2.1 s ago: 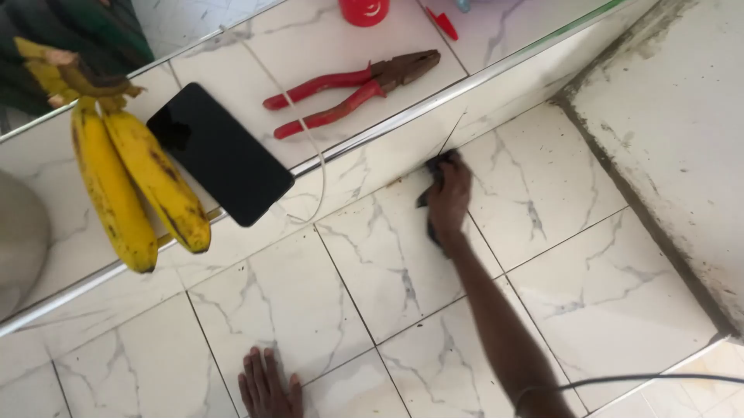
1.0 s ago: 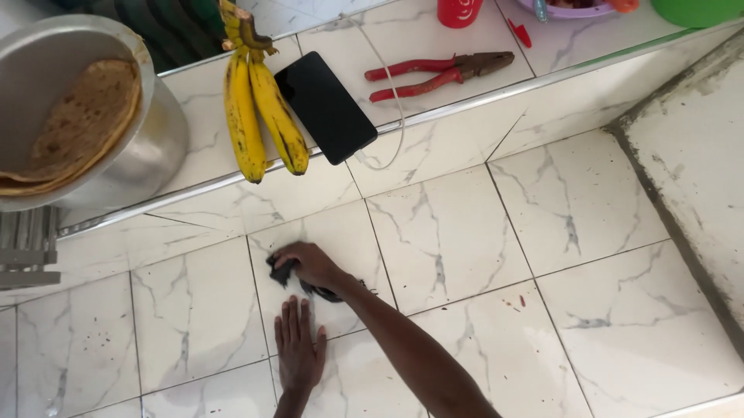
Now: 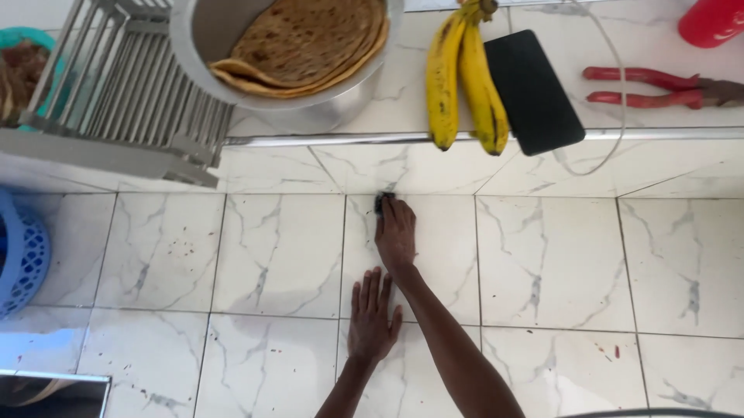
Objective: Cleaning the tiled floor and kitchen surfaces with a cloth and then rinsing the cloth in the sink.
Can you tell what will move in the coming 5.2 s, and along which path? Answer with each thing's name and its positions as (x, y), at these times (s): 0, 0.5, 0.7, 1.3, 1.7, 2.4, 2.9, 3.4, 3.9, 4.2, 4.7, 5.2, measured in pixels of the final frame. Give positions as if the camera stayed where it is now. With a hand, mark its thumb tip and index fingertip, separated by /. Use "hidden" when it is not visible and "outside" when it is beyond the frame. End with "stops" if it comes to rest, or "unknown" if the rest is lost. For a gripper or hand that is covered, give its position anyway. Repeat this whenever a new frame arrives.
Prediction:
black cleaning cloth: (385, 207) (382, 226) (362, 212) (348, 204) (267, 232) (235, 210) (276, 221) (187, 227) (217, 228) (182, 239) (164, 221) (149, 228)
left hand: (400, 305)/(388, 274) (308, 338)/(292, 313) (200, 353)/(171, 334) (180, 326)/(150, 301) (181, 314)/(151, 290) (181, 311)/(153, 288) (179, 309)/(150, 287) (178, 308)/(148, 287) (181, 306)/(152, 285) (182, 307)/(151, 286) (180, 304)/(153, 284) (182, 300)/(153, 279)
right hand: (383, 217)/(384, 198) (389, 223)/(385, 203) (365, 207)/(365, 195) (351, 205)/(347, 193) (268, 224)/(258, 218) (232, 214)/(219, 202) (260, 215)/(287, 201) (196, 228)/(169, 226) (211, 204)/(210, 195) (192, 229)/(155, 210) (166, 204)/(145, 190) (130, 217)/(139, 196)

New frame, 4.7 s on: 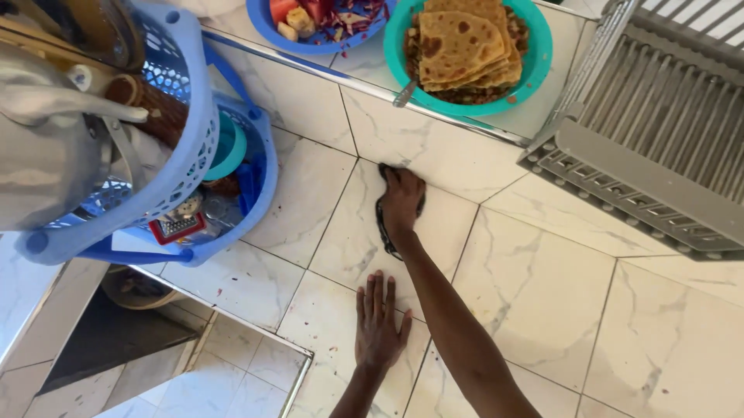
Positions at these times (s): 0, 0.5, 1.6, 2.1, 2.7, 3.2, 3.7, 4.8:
black cleaning cloth: (391, 207) (376, 208) (332, 219) (304, 259) (278, 275) (269, 267) (311, 287) (344, 269)
left hand: (411, 309)/(390, 277) (414, 306)/(392, 273) (303, 324)/(313, 308) (248, 286)/(238, 263) (242, 280)/(244, 257) (208, 287)/(204, 265) (295, 327)/(280, 297) (368, 311)/(325, 291)
right hand: (397, 188)/(388, 169) (364, 191)/(378, 172) (300, 195)/(299, 179) (281, 267)/(269, 264) (255, 269)/(245, 266) (218, 289)/(219, 289) (295, 318)/(280, 288) (336, 287)/(313, 276)

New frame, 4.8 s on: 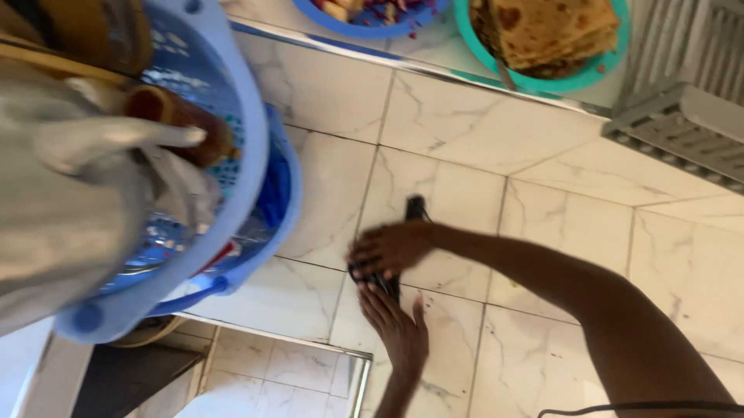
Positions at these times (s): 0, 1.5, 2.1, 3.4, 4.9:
black cleaning cloth: (386, 261) (715, 285) outside outside (513, 382)
left hand: (419, 298)/(372, 288) (637, 306)/(680, 281) outside outside (492, 355)/(513, 331)
right hand: (383, 281)/(355, 274) (710, 303)/(693, 270) outside outside (495, 386)/(511, 354)

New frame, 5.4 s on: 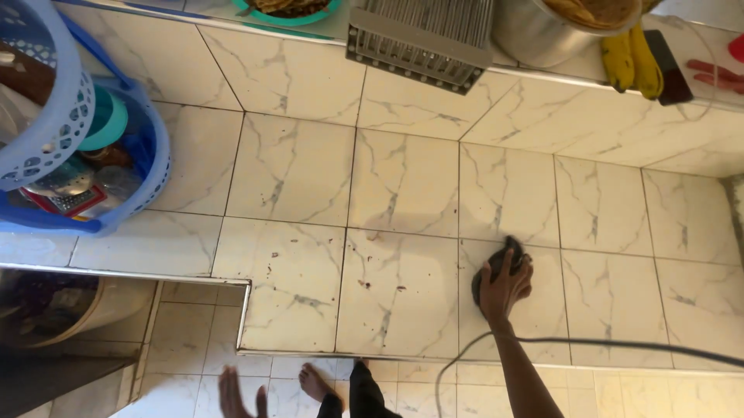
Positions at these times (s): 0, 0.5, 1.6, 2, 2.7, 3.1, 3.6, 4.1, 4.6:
black cleaning cloth: (498, 273) (347, 258) (324, 318) (285, 299) (241, 242) (366, 247) (186, 207) (227, 231) (113, 251)
left hand: (262, 384)/(231, 368) (235, 332)/(215, 320) (151, 368)/(162, 347) (144, 366)/(151, 349) (163, 314)/(169, 302) (158, 335)/(164, 328) (158, 320)/(166, 311) (87, 360)/(104, 348) (1, 396)/(31, 381)
right hand: (486, 265)/(511, 250) (333, 265)/(327, 245) (302, 314)/(330, 297) (263, 278)/(303, 278) (242, 239)/(234, 237) (354, 242)/(369, 240) (180, 227)/(171, 209) (208, 250)/(223, 223) (101, 252)/(111, 236)

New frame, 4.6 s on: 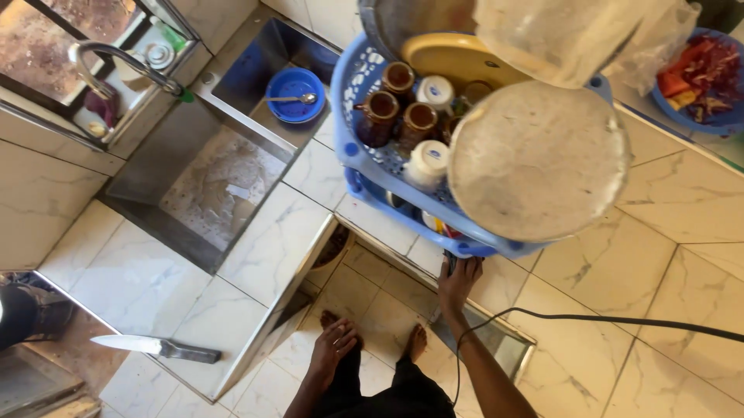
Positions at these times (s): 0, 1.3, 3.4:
black cleaning cloth: (456, 260) (201, 166) hidden
left hand: (342, 327)/(345, 319) (209, 263)/(221, 256) outside
right hand: (447, 257)/(458, 247) (247, 197)/(242, 175) outside

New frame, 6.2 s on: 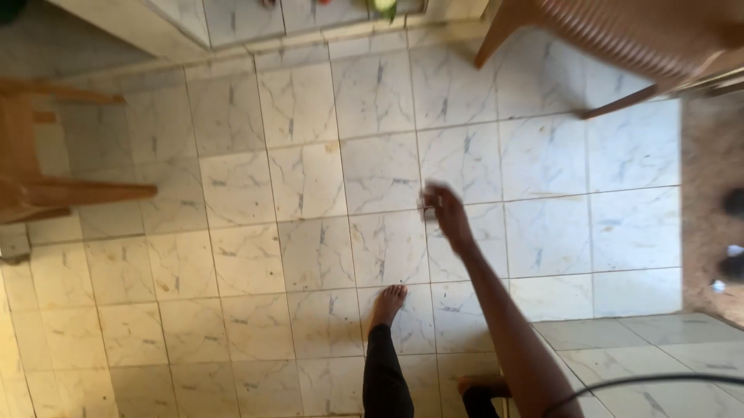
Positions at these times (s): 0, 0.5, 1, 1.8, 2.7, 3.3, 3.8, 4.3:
left hand: (383, 332)/(383, 317) (323, 371)/(324, 360) outside outside outside outside outside outside
right hand: (432, 198)/(427, 190) outside unknown

